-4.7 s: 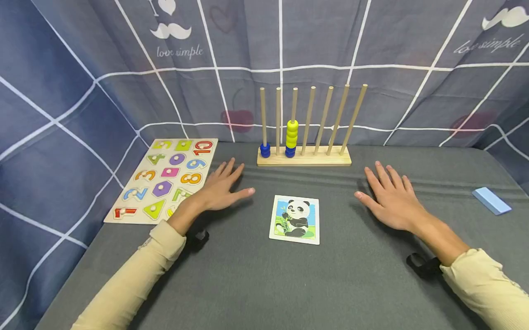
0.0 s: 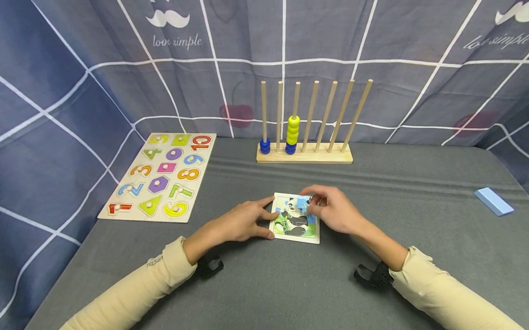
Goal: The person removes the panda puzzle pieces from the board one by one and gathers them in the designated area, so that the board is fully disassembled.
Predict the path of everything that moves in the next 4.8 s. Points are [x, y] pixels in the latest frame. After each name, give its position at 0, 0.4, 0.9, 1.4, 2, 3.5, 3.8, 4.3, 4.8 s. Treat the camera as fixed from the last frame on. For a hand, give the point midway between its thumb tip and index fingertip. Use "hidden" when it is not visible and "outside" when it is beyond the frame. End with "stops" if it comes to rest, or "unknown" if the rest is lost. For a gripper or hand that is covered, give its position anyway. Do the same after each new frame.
light blue corner puzzle piece: [303, 204] [334, 203] [341, 202] stops
right hand: [303, 204] [334, 203] [340, 203] [339, 203] [337, 203] [288, 209] [288, 208] [293, 203] [295, 202]

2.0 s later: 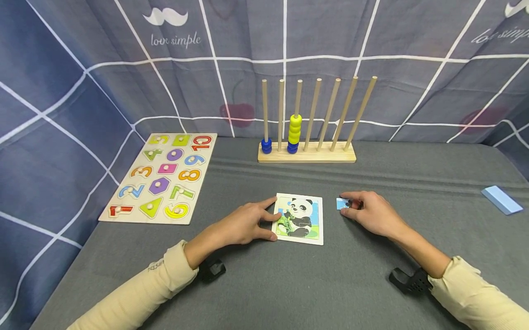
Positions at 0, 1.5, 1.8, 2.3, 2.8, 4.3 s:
right hand: [340, 203] [290, 210] [291, 209] [295, 204] [297, 203] [301, 201]

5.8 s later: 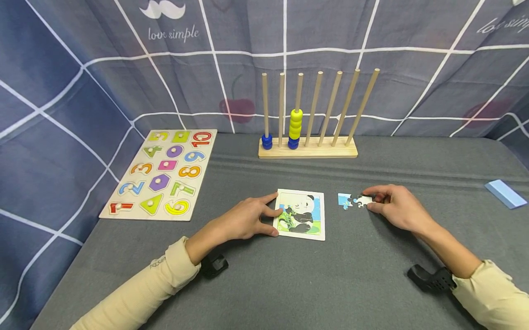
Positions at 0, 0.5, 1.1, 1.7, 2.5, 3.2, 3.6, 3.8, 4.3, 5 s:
blue corner puzzle piece with panda ear: [314, 204] [314, 204] [314, 204] [314, 204] [315, 204] [315, 202] [313, 200] [312, 200] [315, 199] [352, 198]
right hand: [365, 201] [365, 201] [343, 206] [308, 209] [309, 211] [309, 202] [311, 200] [311, 201] [314, 196] [353, 196]

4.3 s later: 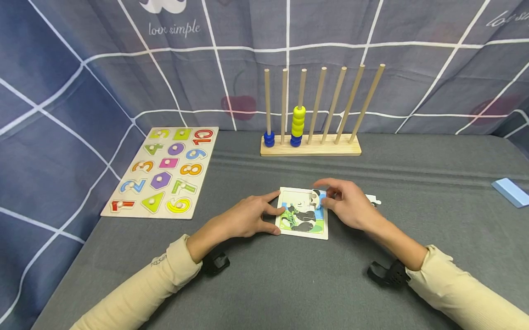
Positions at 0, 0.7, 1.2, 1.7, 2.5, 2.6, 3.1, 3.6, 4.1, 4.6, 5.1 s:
blue corner puzzle piece with panda ear: [318, 198] [356, 196] [386, 202] [391, 203] stops
right hand: [317, 194] [356, 194] [390, 200] [390, 203] [386, 202] [381, 203] [356, 205] [318, 215] [292, 211] stops

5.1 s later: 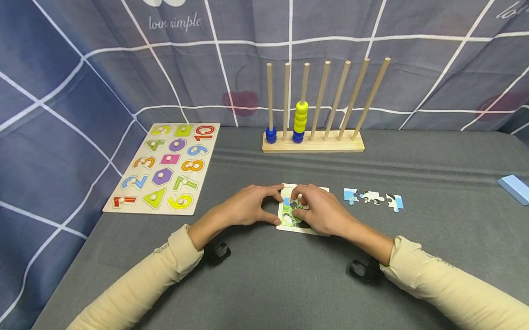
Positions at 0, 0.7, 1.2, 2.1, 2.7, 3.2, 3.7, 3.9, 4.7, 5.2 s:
blue and green edge puzzle piece: [289, 205] [290, 205] [290, 205] [309, 206] [339, 212] [350, 212] [351, 213] stops
right hand: [291, 209] [291, 209] [293, 206] [315, 207] [343, 212] [354, 212] [354, 214] [353, 217] [349, 216] [317, 213]

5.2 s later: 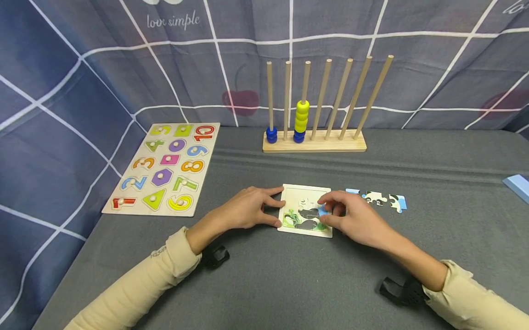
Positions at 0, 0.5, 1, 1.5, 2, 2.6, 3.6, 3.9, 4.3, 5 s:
black and white panda body puzzle piece: [307, 210] [307, 210] [306, 209] [307, 208] [306, 209] [304, 209] [311, 211] [331, 215] [368, 218] [377, 217]
right hand: [319, 215] [303, 208] [303, 209] [306, 208] [303, 205] [301, 212] [309, 215] [328, 218] [366, 221] [377, 217]

